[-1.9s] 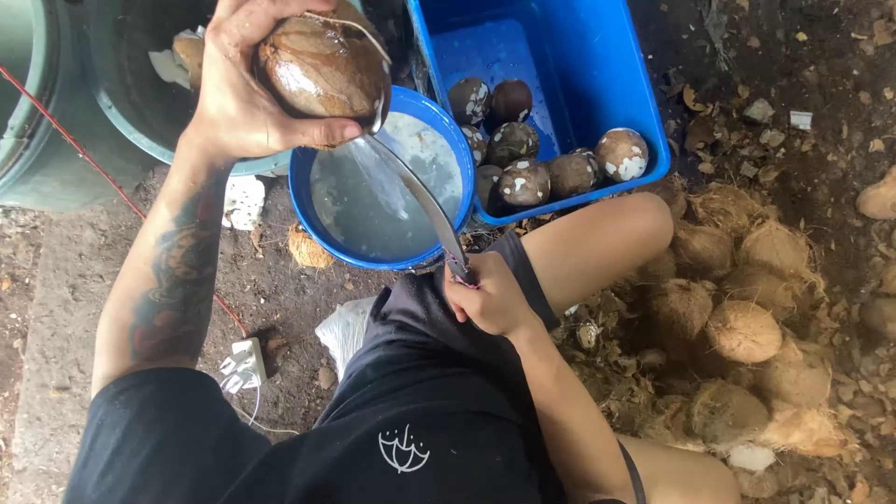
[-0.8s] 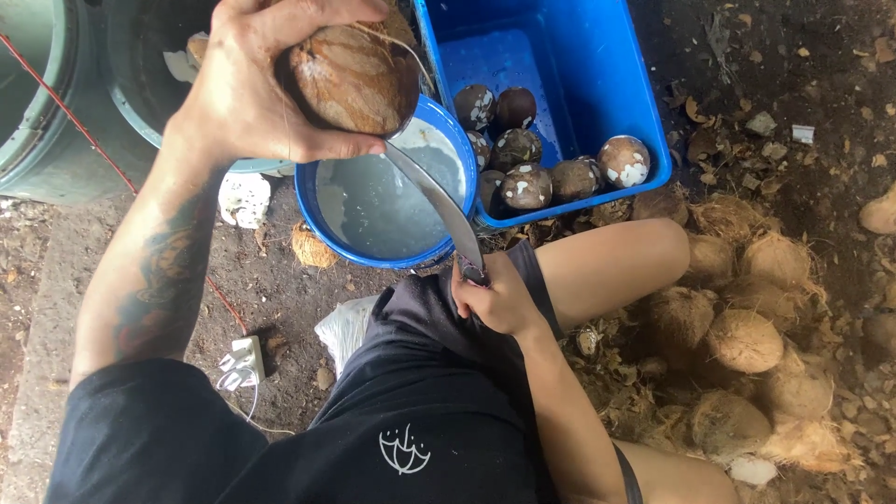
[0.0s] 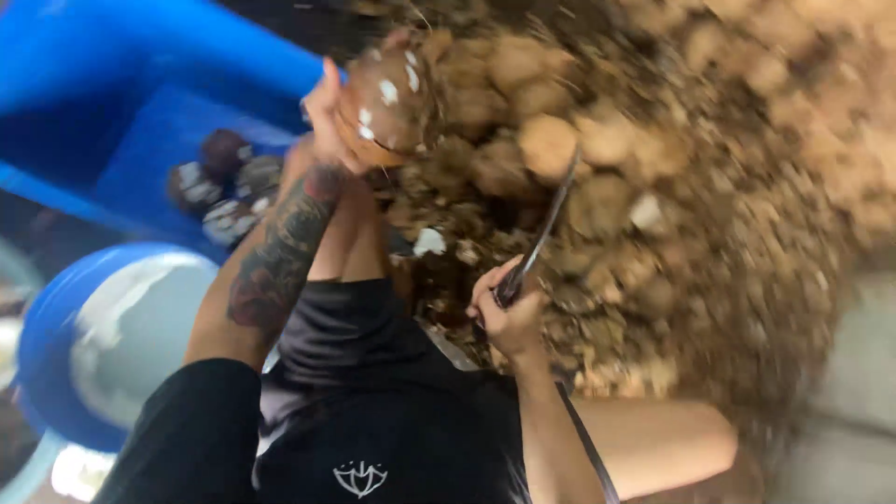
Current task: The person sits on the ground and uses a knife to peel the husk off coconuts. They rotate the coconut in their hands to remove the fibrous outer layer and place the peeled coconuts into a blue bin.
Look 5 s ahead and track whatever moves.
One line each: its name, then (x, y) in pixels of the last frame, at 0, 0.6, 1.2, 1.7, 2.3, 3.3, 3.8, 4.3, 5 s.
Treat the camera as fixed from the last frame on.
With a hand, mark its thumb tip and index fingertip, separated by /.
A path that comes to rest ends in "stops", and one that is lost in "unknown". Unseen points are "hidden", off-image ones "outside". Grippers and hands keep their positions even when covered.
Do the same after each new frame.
curved knife with pink handle: (543, 235) (501, 326) (498, 313) (603, 301) (572, 320) (509, 333) (498, 338) (490, 360) (510, 349)
peeled brown coconut with white chips: (388, 104) (491, 226) (482, 247) (487, 240) (477, 234) (488, 234) (483, 247) stops
left hand: (325, 69)/(405, 40) (494, 190)/(505, 211) (480, 230)/(495, 220) (486, 206)/(498, 224) (480, 197)/(490, 214) (490, 208)/(510, 204) (487, 219)/(503, 217) (496, 219)/(494, 227) (490, 212)/(500, 222)
right hand: (481, 285)/(496, 282) (485, 345)/(480, 354) (472, 346)/(468, 363) (531, 324)/(540, 326) (506, 347)/(521, 347) (486, 358)/(484, 356) (479, 357)/(473, 370) (474, 349)/(470, 355) (491, 358)/(487, 363)

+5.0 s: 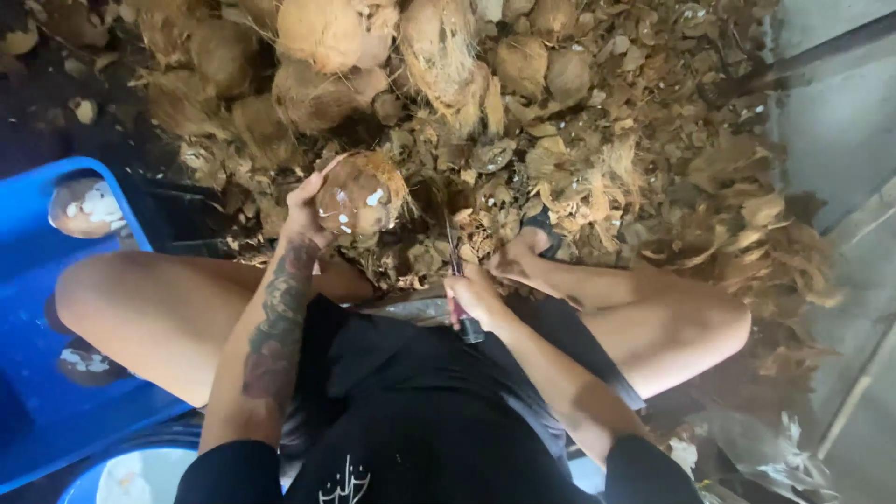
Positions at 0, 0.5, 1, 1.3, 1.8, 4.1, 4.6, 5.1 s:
curved knife with pink handle: (455, 263) (449, 284) (406, 238) (424, 236) (408, 209) (430, 263) (414, 272) (438, 243)
peeled brown coconut with white chips: (358, 195) (364, 198) (358, 182) (361, 170) (348, 173) (347, 190) (328, 184) (350, 184)
left hand: (327, 159)/(353, 151) (339, 164)/(357, 165) (354, 176)/(341, 156) (333, 170)/(341, 144) (328, 162)/(325, 149) (305, 163)/(340, 154) (289, 160)/(322, 146) (318, 154)/(346, 155)
right hand: (445, 285)/(445, 293) (434, 290)/(437, 295) (415, 285)/(420, 276) (410, 284)/(416, 284) (413, 286)/(421, 293) (428, 298)/(430, 303) (408, 292)/(413, 300) (414, 284)/(421, 281)

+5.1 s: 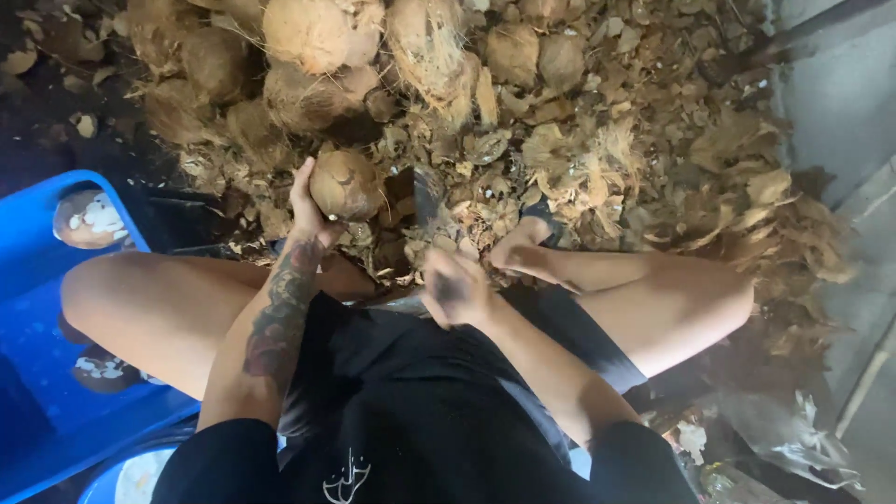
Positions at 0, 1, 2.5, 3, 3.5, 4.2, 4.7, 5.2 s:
curved knife with pink handle: (434, 238) (458, 207) (402, 239) (591, 306) (423, 242) (577, 382) (430, 244) (479, 217)
peeled brown coconut with white chips: (346, 185) (356, 191) (345, 186) (369, 222) (345, 177) (334, 206) (343, 206) (329, 186)
left hand: (311, 157)/(340, 156) (321, 161)/(357, 163) (332, 178)/(339, 156) (354, 196)/(365, 199) (293, 161)/(335, 144) (297, 176)/(325, 169) (319, 183)/(347, 166) (281, 148)/(355, 134)
right hand: (413, 280)/(419, 276) (440, 269)/(441, 272) (436, 272)/(450, 289) (433, 300)/(443, 301) (413, 324)/(421, 338) (423, 303)/(425, 313) (426, 308)/(434, 299) (442, 295)/(442, 279)

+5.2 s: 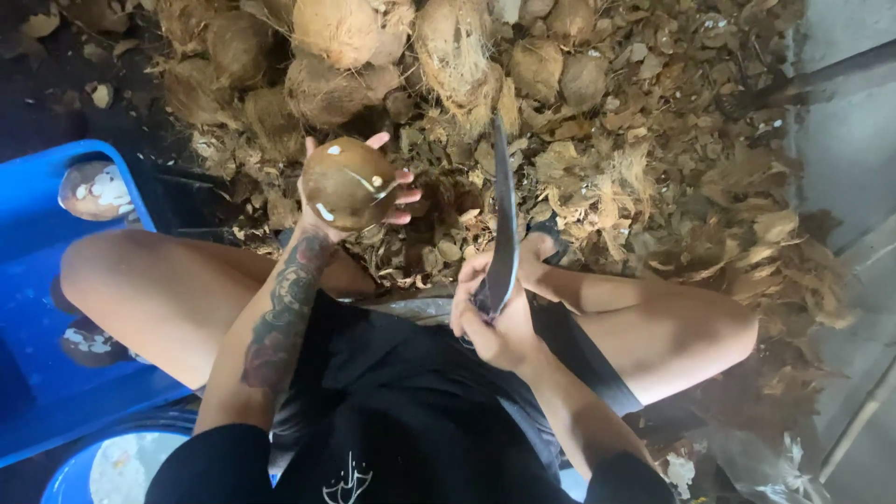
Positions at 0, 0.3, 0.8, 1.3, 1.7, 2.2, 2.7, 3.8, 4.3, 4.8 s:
curved knife with pink handle: (501, 231) (512, 231) (438, 229) (458, 193) (450, 174) (410, 195) (451, 184) (460, 229) stops
peeled brown coconut with white chips: (349, 183) (361, 182) (367, 185) (371, 191) (372, 186) (360, 170) (371, 202) (39, 165) (51, 253) (39, 268)
left hand: (306, 142)/(380, 135) (310, 147)/(391, 149) (324, 149)/(370, 156) (331, 157)/(392, 173) (337, 154)/(370, 156) (319, 140)/(351, 149) (344, 166)/(375, 171) (73, 206)/(38, 179) outside/(20, 246) outside
right hand: (457, 306)/(459, 290) (461, 293)/(473, 296) (428, 268)/(432, 275) (449, 233)/(463, 219) (433, 218)/(445, 209) (419, 247)/(422, 229) (451, 230)/(467, 202) (68, 174)/(4, 86) (103, 218)/(62, 202) (51, 133)/(40, 129)

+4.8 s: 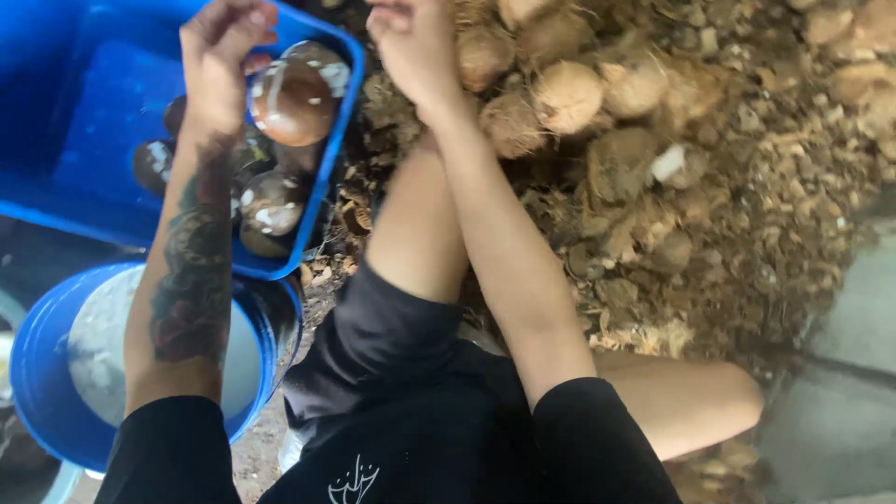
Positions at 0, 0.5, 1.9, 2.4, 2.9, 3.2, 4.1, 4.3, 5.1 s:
curved knife with pink handle: (527, 291) (527, 291) (873, 330) outside outside (850, 334) (645, 278) (728, 324) outside
fibrous tan coconut: hidden hidden hidden hidden hidden (551, 237) (551, 207) (523, 214) (504, 219)
left hand: (264, 20)/(270, 12) (533, 121)/(537, 126) (550, 219)/(544, 202) (553, 227)/(538, 214) (559, 254)/(586, 232) (540, 259)/(544, 215) (557, 167)/(567, 219) (515, 169)/(527, 178) (522, 181)/(504, 183)
right hand: (378, 20)/(372, 11) (574, 256)/(564, 260) (805, 335)/(797, 348) (856, 345)/(861, 350) (841, 343)/(843, 351) (791, 321)/(792, 329) (597, 315)/(607, 321) (636, 348)/(650, 356) (613, 390)/(615, 390)

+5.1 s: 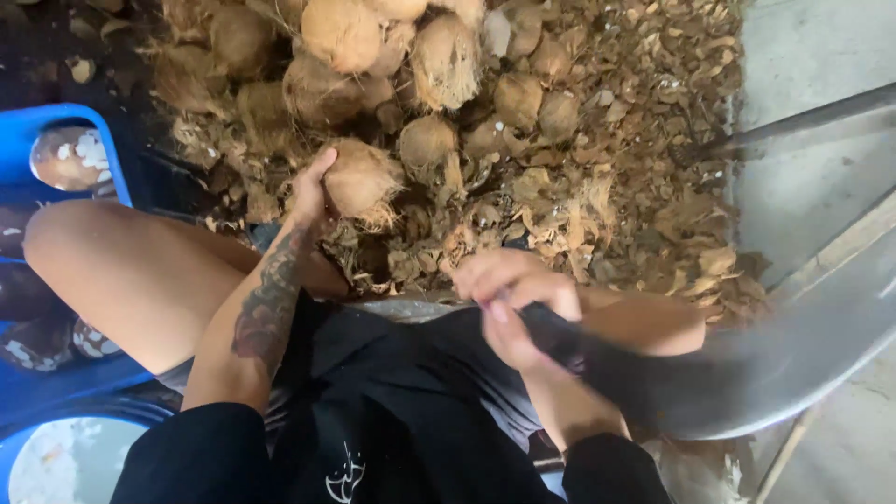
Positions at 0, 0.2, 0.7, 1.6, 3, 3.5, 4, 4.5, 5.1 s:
curved knife with pink handle: (686, 385) (417, 247) (426, 239) (434, 214) hidden hidden (442, 199) hidden hidden
fibrous tan coconut: (360, 181) (364, 190) (359, 177) (328, 158) (384, 208) (430, 214) (392, 212) (399, 194) (398, 200)
tuft of coconut husk fiber: hidden hidden hidden hidden (445, 175) (530, 120) (607, 155) hidden hidden
left hand: (342, 136)/(344, 146) (342, 146)/(353, 156) (318, 126)/(340, 133) (287, 121)/(327, 123) (381, 219)/(388, 171) (414, 202)/(440, 158) (382, 168)/(395, 167) (385, 143)/(403, 153) (393, 165)/(418, 172)
right hand: (472, 291)/(477, 290) (437, 289)/(441, 305) (438, 275)/(440, 281) (434, 255)/(440, 252) (509, 105)/(465, 161) (591, 113)/(554, 117) (618, 193)/(628, 186) (413, 180)/(415, 161) (501, 121)/(468, 162)

